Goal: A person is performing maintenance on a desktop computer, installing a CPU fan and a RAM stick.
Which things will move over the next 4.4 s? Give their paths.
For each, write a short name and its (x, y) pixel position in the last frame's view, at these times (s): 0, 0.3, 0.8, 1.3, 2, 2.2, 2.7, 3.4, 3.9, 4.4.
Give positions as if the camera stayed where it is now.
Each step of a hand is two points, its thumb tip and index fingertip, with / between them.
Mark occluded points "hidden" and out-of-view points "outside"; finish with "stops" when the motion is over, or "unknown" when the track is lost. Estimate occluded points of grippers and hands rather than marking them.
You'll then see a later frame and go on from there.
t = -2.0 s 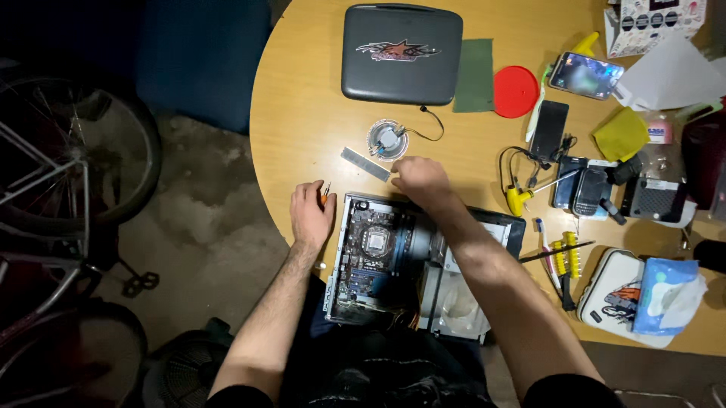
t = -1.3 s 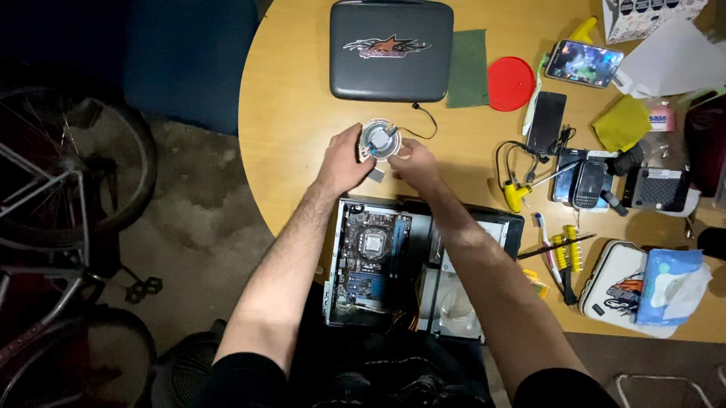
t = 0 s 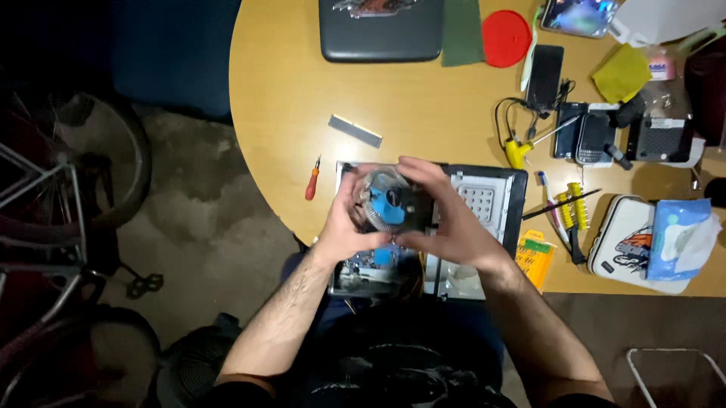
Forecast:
CPU cooler with blue fan: (388, 202) (404, 296) (424, 387) (418, 395) (417, 370) (419, 349) (418, 354) (421, 342) (418, 357) (400, 316)
left hand: (396, 239)/(374, 163) (391, 315)/(387, 232) (407, 376)/(390, 313) (401, 373)/(388, 342) (397, 377)/(380, 317) (413, 384)/(392, 328) (425, 381)/(396, 323) (436, 360)/(402, 313) (428, 380)/(398, 309) (400, 310)/(391, 290)
right hand: (392, 240)/(399, 165) (392, 330)/(404, 249) (408, 385)/(429, 338) (403, 371)/(421, 348) (455, 324)/(402, 301) (455, 319)/(401, 291) (447, 302)/(391, 290) (444, 289)/(399, 286) (443, 316)/(400, 324) (393, 327)/(396, 267)

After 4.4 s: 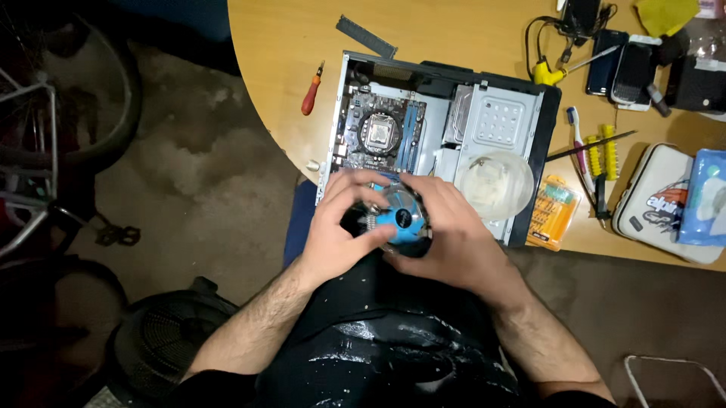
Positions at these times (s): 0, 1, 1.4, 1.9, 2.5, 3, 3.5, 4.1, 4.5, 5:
CPU cooler with blue fan: (398, 215) (386, 201) (409, 221) (409, 247) (421, 234) (497, 154) (500, 115) (499, 121) stops
round clear plastic container: (496, 186) (496, 186) (496, 186) (496, 186) (496, 186) (496, 186) (496, 186) (496, 186) (484, 181) (479, 183)
left hand: (398, 227)/(389, 202) (359, 194)/(359, 180) (402, 263)/(396, 187) (406, 287)/(399, 209) (422, 274)/(412, 184) (465, 139)/(455, 119) (466, 111)/(470, 117) (465, 144)/(465, 146) (489, 214)/(464, 134) (485, 213)/(460, 137)
right hand: (386, 256)/(397, 176) (377, 230)/(384, 164) (393, 249)/(421, 181) (401, 287)/(417, 217) (422, 273)/(429, 238) (521, 152)/(520, 136) (532, 113)/(529, 106) (506, 182)/(499, 189) (483, 186)/(479, 173) (457, 214)/(475, 177)

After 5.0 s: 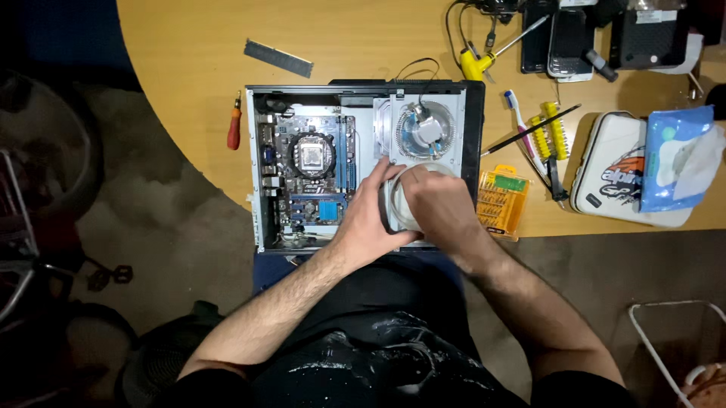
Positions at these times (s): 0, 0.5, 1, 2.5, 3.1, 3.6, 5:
small orange-red screwdriver: (234, 125) (234, 125) (234, 125) (234, 125) (234, 125) (232, 114) (388, 304)
round clear plastic container: (413, 199) (417, 198) (428, 197) stops
left hand: (420, 231)/(384, 156) (414, 235)/(393, 159) (389, 279)/(392, 280) (340, 307)/(349, 309) (224, 190)/(230, 189) (222, 159)/(224, 152) (344, 281)/(350, 272)
right hand: (406, 225)/(416, 186) (411, 181)/(414, 184) (392, 279)/(397, 286) (361, 284)/(362, 285) (231, 198)/(242, 200) (229, 141)/(228, 138) (402, 302)/(407, 283)

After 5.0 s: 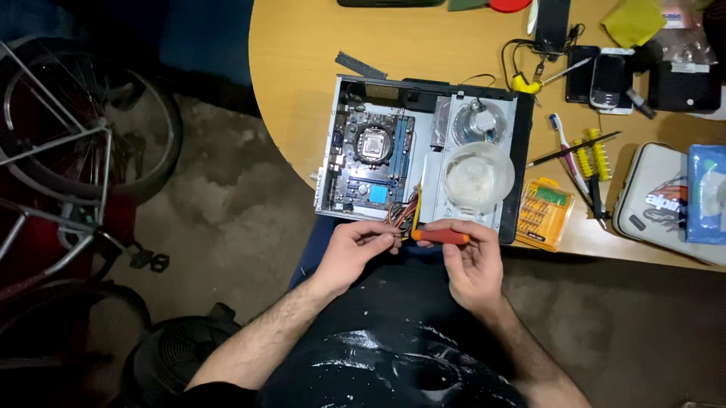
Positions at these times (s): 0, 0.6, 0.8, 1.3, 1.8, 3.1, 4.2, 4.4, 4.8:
small orange-red screwdriver: (438, 236) (429, 236) (432, 239) (430, 240) (427, 195) (373, 101) (363, 108) (358, 105) (353, 101)
left hand: (392, 237)/(398, 230) (383, 237)/(384, 227) (386, 238)/(389, 228) (384, 235)/(388, 226) (376, 225)/(379, 219) (373, 190)/(370, 189) (373, 190)/(369, 188) (372, 191)/(369, 186) (355, 112)/(347, 97)
right hand: (450, 242)/(456, 225) (438, 243)/(451, 229) (434, 246)/(454, 231) (434, 246)/(455, 234) (430, 196)/(453, 186) (365, 100)/(376, 96) (357, 116)/(360, 102) (352, 109)/(356, 102) (350, 104)/(347, 93)

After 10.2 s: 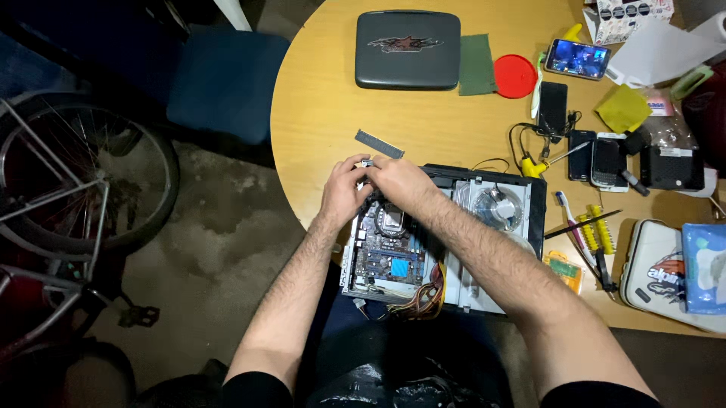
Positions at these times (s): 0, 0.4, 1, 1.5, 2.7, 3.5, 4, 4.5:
small orange-red screwdriver: hidden hidden (398, 231) (442, 332) (494, 312) (395, 283) (516, 269) (510, 267)
round clear plastic container: (520, 248) (520, 248) (520, 248) (520, 248) (489, 265) (320, 187) (332, 178) (332, 178)
left hand: (374, 185)/(374, 176) (375, 186)/(375, 175) (385, 232)/(391, 225) (425, 318)/(431, 313) (460, 289)/(460, 284) (322, 209)/(318, 208) (347, 229)/(340, 223) (498, 246)/(477, 191)
right hand: (375, 177)/(375, 180) (377, 177)/(377, 180) (408, 246)/(413, 238) (449, 342)/(452, 331) (476, 309)/(478, 288) (386, 289)/(376, 277) (511, 272)/(516, 263) (500, 265)/(519, 252)

